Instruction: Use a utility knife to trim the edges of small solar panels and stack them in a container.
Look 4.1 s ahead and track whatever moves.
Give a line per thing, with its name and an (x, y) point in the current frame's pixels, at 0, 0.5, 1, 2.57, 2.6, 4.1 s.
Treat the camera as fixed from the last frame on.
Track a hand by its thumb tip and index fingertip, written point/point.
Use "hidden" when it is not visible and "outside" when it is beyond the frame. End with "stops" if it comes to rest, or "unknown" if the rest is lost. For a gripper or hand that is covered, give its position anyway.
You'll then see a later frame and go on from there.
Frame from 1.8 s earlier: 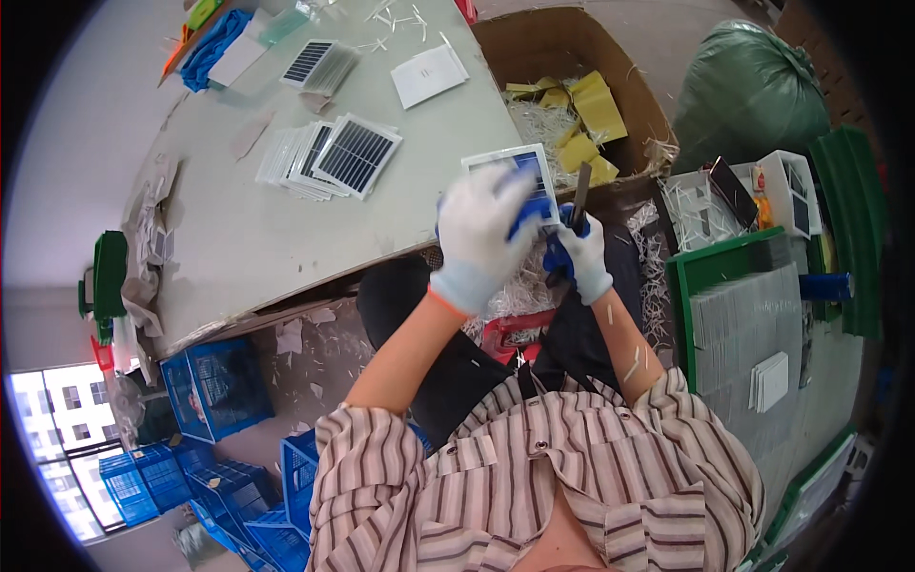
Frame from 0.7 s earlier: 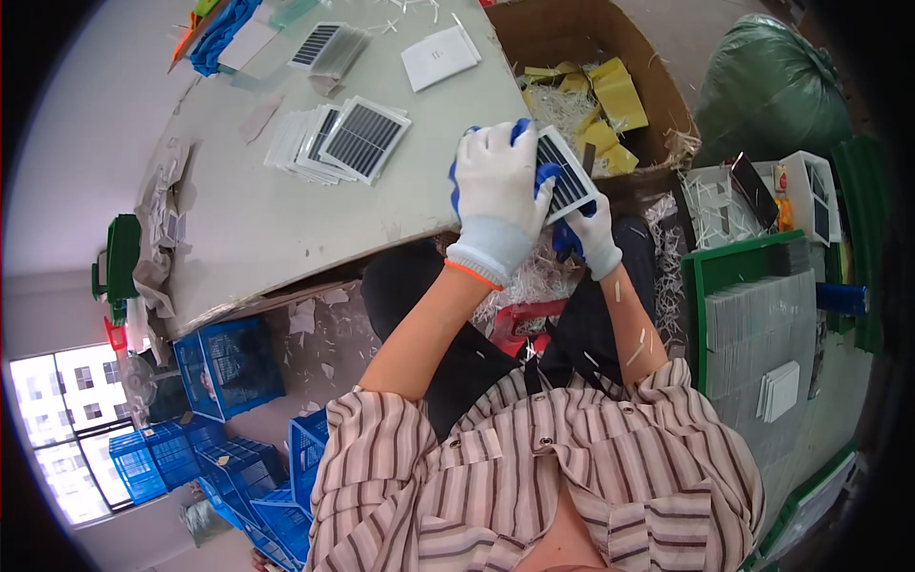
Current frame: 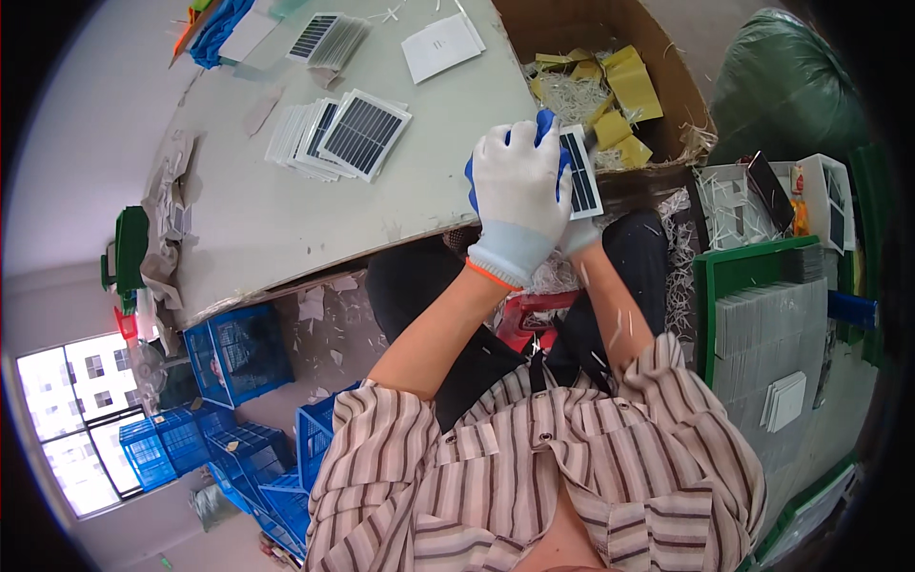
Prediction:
dark utility knife: (596, 218) (588, 185) hidden (641, 97) (626, 76) (586, 215)
small solar panel: (558, 174) (539, 182) (546, 171) (546, 100) (530, 79) (437, 48)
small solar panel: (363, 134) (363, 134) (363, 134) (363, 134) (366, 128) (546, 170)
left hand: (557, 171)/(556, 124) (539, 165)/(549, 126) (552, 165)/(550, 120) (459, 137)/(393, 75) (439, 140)/(376, 84) (548, 157)/(552, 118)
right hand: (570, 164)/(552, 145) (550, 221)/(549, 216) (554, 167)/(542, 147) (591, 115)/(593, 102) (573, 96)/(576, 79) (553, 221)/(565, 200)

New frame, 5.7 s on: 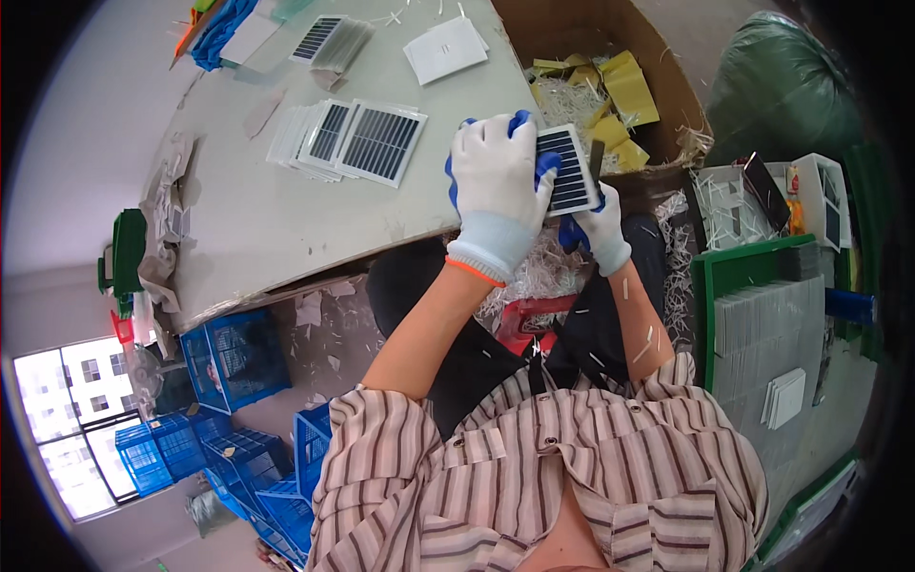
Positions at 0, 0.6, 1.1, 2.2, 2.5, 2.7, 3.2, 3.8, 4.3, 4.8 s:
dark utility knife: (596, 174) (590, 221) (594, 157) (593, 187) (590, 177) (561, 250) (569, 173) (572, 53) (624, 102) (608, 174)
small solar panel: (550, 173) (550, 175) (548, 172) (547, 176) (542, 177) (544, 176) (552, 175) (503, 38) (452, 54) (452, 54)
small solar panel: (380, 143) (380, 143) (380, 143) (380, 143) (380, 143) (380, 143) (380, 143) (370, 136) (452, 171) (559, 180)
left hand: (534, 160)/(532, 117) (553, 162)/(552, 121) (555, 164)/(562, 124) (541, 167)/(544, 118) (536, 167)/(545, 131) (541, 162)/(550, 130) (554, 171)/(557, 126) (450, 162)/(437, 118) (480, 178)/(474, 132) (556, 171)/(567, 134)
right hand: (561, 188)/(557, 177) (551, 213)/(570, 190) (562, 160)/(562, 154) (565, 210)/(564, 198) (560, 203)/(560, 198) (546, 260)/(544, 251) (558, 164)/(548, 146) (561, 69)/(558, 43) (592, 125)/(597, 112) (570, 199)/(569, 193)

